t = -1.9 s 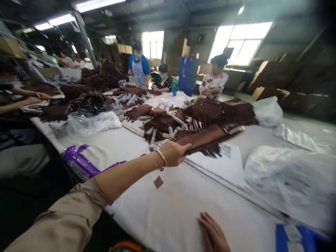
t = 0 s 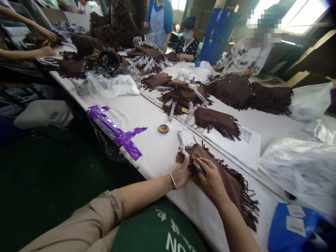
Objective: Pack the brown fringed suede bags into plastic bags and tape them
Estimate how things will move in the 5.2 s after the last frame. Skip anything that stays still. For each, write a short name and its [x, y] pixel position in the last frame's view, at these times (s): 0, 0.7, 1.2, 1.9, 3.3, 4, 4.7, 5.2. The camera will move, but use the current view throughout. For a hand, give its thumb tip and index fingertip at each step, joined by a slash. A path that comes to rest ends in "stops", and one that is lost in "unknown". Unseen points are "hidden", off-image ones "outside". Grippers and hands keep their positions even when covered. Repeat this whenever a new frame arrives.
brown fringed suede bag: [220, 178] [220, 183] [221, 186] [217, 186] [220, 181] [224, 185] [217, 181] [223, 189]
left hand: [187, 157]/[198, 159] [197, 182]/[203, 165] [189, 169]/[189, 165] [190, 173]/[189, 170] [195, 146]/[200, 154] [215, 174]/[219, 166] [231, 219]/[242, 213] [236, 227]/[246, 228]
right hand: [201, 171]/[196, 159] [187, 195]/[184, 184] [209, 180]/[211, 169] [194, 205]/[189, 193] [205, 193]/[196, 179] [207, 204]/[206, 188] [272, 250]/[243, 228] [278, 239]/[257, 217]

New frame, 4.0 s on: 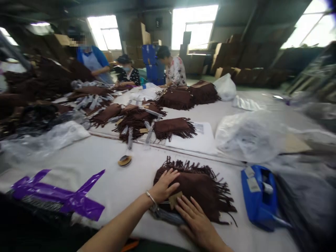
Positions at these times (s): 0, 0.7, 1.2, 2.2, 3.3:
brown fringed suede bag: [193, 190] [189, 188] [194, 195] [188, 198] [187, 192]
left hand: [178, 186]/[181, 175] [211, 222]/[217, 208] [213, 231]/[221, 224] [159, 163]/[158, 167] [182, 207]/[191, 188]
right hand: [185, 222]/[176, 207] [248, 230]/[224, 223] [244, 217]/[224, 206] [251, 211]/[236, 202] [196, 210]/[190, 189]

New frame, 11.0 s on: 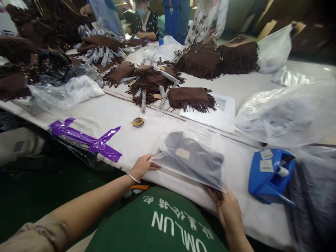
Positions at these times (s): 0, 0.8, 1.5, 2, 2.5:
brown fringed suede bag: [190, 157] [199, 158] [194, 150] [203, 154] [193, 147]
clear plastic bag: [190, 157] [195, 155] [194, 150] [197, 160] [192, 151]
left hand: [156, 160]/[158, 159] [207, 191]/[221, 197] [216, 174]/[214, 174] [162, 158]/[173, 150] [150, 154]/[161, 144]
right hand: [222, 187]/[217, 180] [224, 190]/[216, 187] [222, 192]/[210, 184] [182, 181]/[178, 170] [170, 149]/[167, 140]

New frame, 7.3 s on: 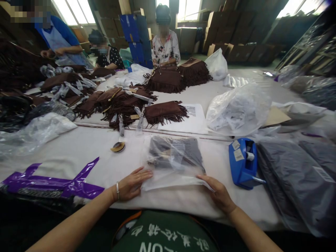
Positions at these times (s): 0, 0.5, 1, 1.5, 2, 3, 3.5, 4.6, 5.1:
brown fringed suede bag: [176, 155] [175, 162] [175, 167] [175, 167] [175, 166] [173, 167] [172, 167] [170, 170] [166, 167]
clear plastic bag: [174, 162] [173, 165] [175, 169] [175, 169] [175, 168] [173, 169] [172, 169] [170, 171] [166, 169]
piece of clear tape: hidden hidden hidden [265, 180] [263, 179] [177, 158] hidden hidden [154, 163]
left hand: [141, 188]/[153, 177] [142, 169]/[143, 171] [169, 170]/[168, 167] [171, 168]/[168, 167] [171, 168]/[167, 167] [166, 167]/[165, 168] [161, 168]/[160, 166] [151, 165]/[150, 166] [150, 164]/[150, 166]
right hand: [207, 186]/[199, 178] [203, 182]/[200, 180] [200, 175]/[200, 181] [282, 183]/[270, 177] [276, 186]/[270, 184] [184, 171]/[177, 156] [183, 155]/[183, 152] unknown

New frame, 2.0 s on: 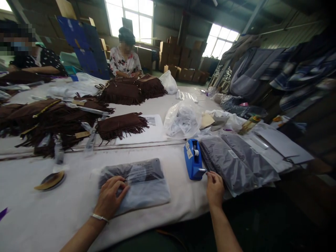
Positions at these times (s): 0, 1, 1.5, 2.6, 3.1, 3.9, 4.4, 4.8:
brown fringed suede bag: [134, 183] [131, 185] [130, 186] [127, 189] [122, 188] [118, 189] stops
clear plastic bag: [134, 185] [131, 187] [130, 188] [128, 191] [122, 190] [119, 193] stops
piece of clear tape: [203, 170] [135, 173] hidden hidden [105, 188] [109, 204] [112, 207] [105, 190]
left hand: [128, 187]/[125, 187] [123, 188]/[122, 189] [116, 191]/[115, 189] [104, 191]/[103, 194] [102, 191]/[102, 193] [107, 204]/[109, 210] [112, 211]/[114, 216] [99, 202]/[103, 190]
right hand: [210, 173]/[208, 173] [144, 185]/[135, 171] [141, 169]/[141, 165] unknown

